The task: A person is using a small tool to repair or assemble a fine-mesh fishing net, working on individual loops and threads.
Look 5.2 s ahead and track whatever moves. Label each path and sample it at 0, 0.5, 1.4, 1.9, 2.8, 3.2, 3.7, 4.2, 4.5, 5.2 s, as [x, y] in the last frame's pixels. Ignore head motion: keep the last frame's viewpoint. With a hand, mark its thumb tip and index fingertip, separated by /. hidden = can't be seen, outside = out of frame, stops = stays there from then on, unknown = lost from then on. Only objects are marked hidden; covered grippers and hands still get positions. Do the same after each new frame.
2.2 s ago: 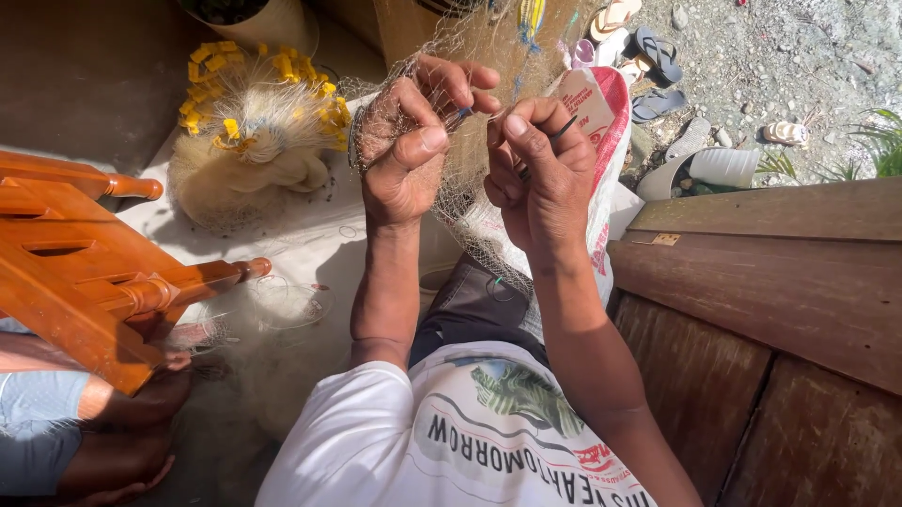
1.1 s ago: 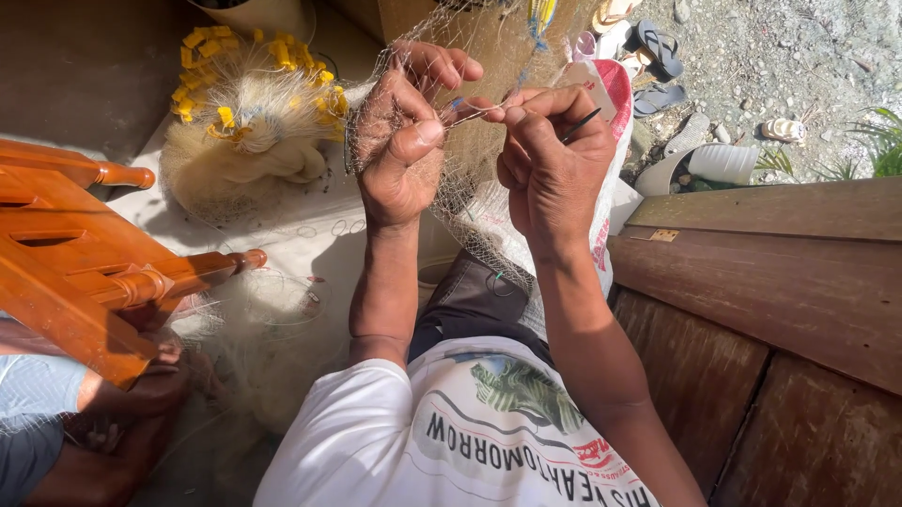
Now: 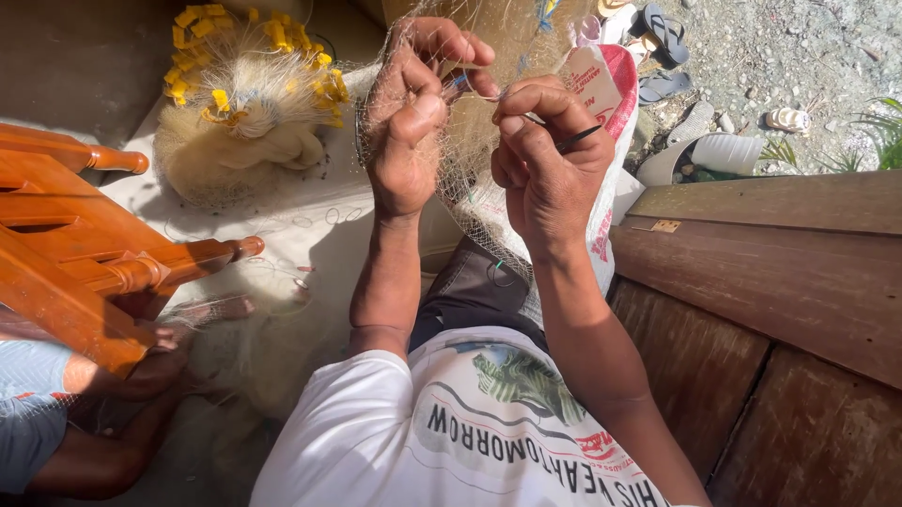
fine-mesh fishing net with blue ties: [464, 127] [463, 132] [462, 131] [466, 134] [458, 139] [457, 135] [476, 148] [476, 139] stops
small black netting needle: [569, 139] [574, 139] [573, 153] [566, 160] [561, 167] [562, 156] [572, 156] [576, 157] [586, 154] [575, 146]
left hand: [433, 108]/[433, 114] [426, 113]/[431, 118] [433, 123]/[436, 123] [433, 127]/[433, 128] [432, 96]/[430, 108] [455, 82]/[460, 95] [493, 106]/[440, 94] [481, 99]/[449, 96] [459, 80]/[446, 94] [460, 73]/[473, 60]
right hand: [507, 114]/[506, 111] [513, 109]/[527, 118] [512, 98]/[510, 91] [523, 109]/[504, 107] [523, 106]/[504, 106] [528, 119]/[512, 111] [536, 119]/[523, 121] [540, 119]/[524, 121] [542, 109]/[548, 109] [535, 104]/[517, 86]

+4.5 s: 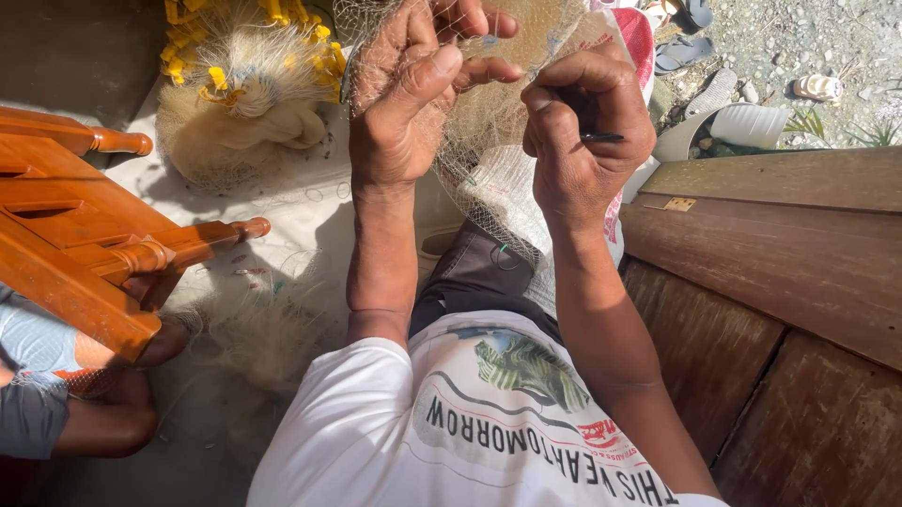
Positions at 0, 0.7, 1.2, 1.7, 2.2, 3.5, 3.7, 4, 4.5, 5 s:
fine-mesh fishing net with blue ties: [476, 110] [471, 114] [461, 112] [466, 112] [472, 115] [486, 128] [481, 136] [490, 134] [489, 134] [470, 135]
small black netting needle: [589, 135] [577, 126] [566, 112] [580, 105] [584, 116] [563, 193] [556, 189] [563, 216] [551, 233] [541, 235]
left hand: [447, 55]/[435, 71] [447, 47]/[463, 32] [425, 68]/[441, 44] [440, 82]/[461, 58] [439, 92]/[430, 87] [455, 137]/[433, 139] [458, 151]/[432, 155] [459, 160]/[433, 165] [457, 160]/[430, 173] [434, 165]/[404, 180]
right hand: [542, 86]/[547, 86] [533, 80]/[513, 60] [516, 62]/[506, 68] [532, 53]/[526, 64] [534, 64]/[528, 83] [504, 163]/[498, 153] [493, 161]/[487, 156] [495, 182]/[488, 188] [487, 201]/[476, 200] [480, 205]/[470, 203]

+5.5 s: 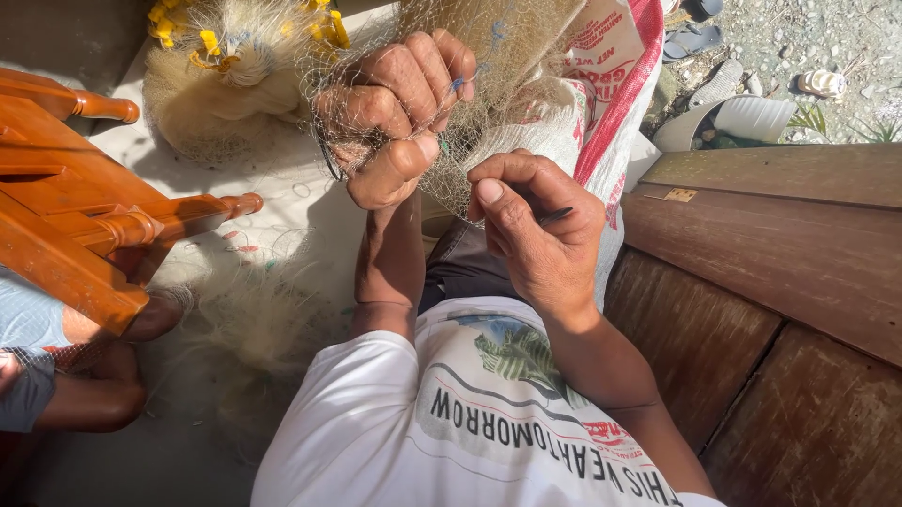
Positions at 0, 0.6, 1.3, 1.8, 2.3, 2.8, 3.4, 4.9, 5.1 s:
fine-mesh fishing net with blue ties: [476, 107] [469, 108] [462, 118] [432, 122] [436, 109] [453, 112] [471, 108] [522, 132] [522, 138]
small black netting needle: [547, 217] [529, 214] [514, 220] [500, 215] [539, 224] [582, 190] [572, 209] [557, 102] [558, 104]
left hand: [434, 137]/[401, 151] [439, 132]/[400, 152] [432, 146]/[386, 168] [395, 145]/[352, 166] [394, 126]/[346, 157] [421, 124]/[367, 165] [453, 108]/[384, 154] [510, 96]/[453, 162] [508, 99]/[447, 159]
right hand: [488, 185]/[476, 180] [469, 183]/[459, 177] [458, 195]/[448, 200] [445, 192]/[436, 197] [479, 200]/[466, 202] [523, 170]/[517, 183] [498, 191]/[488, 186] [602, 96]/[565, 75] [591, 82]/[560, 75]

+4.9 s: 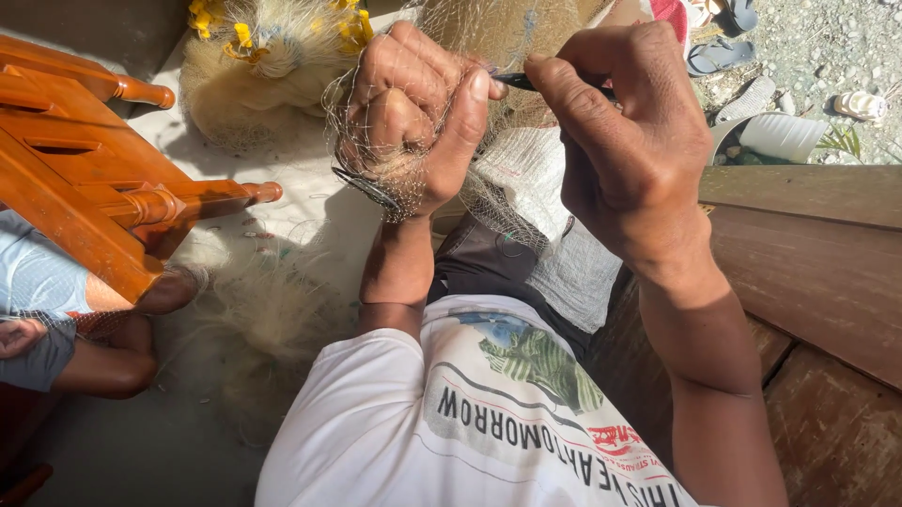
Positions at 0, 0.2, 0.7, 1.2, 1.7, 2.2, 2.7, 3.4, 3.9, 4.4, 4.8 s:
fine-mesh fishing net with blue ties: [486, 106] [485, 112] [486, 100] [477, 88] [473, 87] [459, 97] [455, 103] [458, 124] [458, 122] [471, 115] [458, 99]
small black netting needle: [528, 82] [532, 85] [536, 66] [575, 78] [625, 330] [642, 289] [649, 349] [658, 358] [682, 338] [490, 339] [513, 298]
left hand: [474, 69]/[420, 133] [470, 71]/[414, 129] [480, 56]/[474, 80] [456, 39]/[423, 103] [449, 75]/[416, 87] [431, 65]/[391, 104] [418, 72]/[388, 105] [407, 63]/[412, 45] [425, 86]/[403, 105] [433, 89]/[437, 73] [391, 38]/[388, 70]
right hand: [571, 77]/[537, 55] [564, 64]/[533, 57] [576, 35]/[567, 65] [592, 68]/[575, 66] [633, 327]/[602, 315] [642, 303]/[622, 290] [639, 353]/[622, 342] [649, 370]/[628, 356] [676, 346]/[652, 339] [503, 337]/[482, 345] [522, 304]/[503, 308]

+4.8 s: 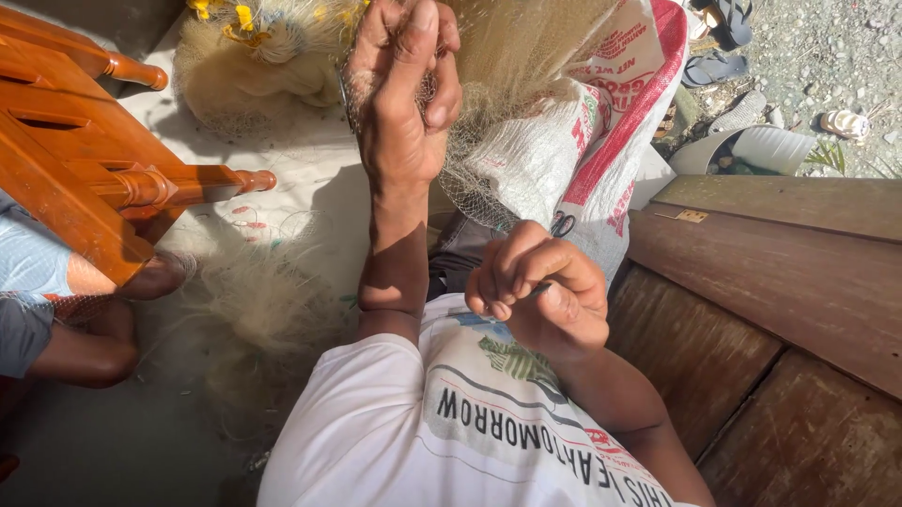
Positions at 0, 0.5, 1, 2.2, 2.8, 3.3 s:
small black netting needle: [536, 289] [614, 257] [646, 274] [597, 271] [631, 283] [582, 310]
left hand: [425, 17]/[417, 51] [471, 43]/[485, 35] [443, 61]/[442, 56] [470, 26]/[491, 18] [463, 53]/[458, 40] [475, 56]/[479, 49]
right hand: [546, 294]/[524, 298] [626, 257]/[605, 261] [649, 279]/[627, 279] [597, 277]/[574, 279] [631, 289]/[609, 289] [587, 316]/[564, 314]

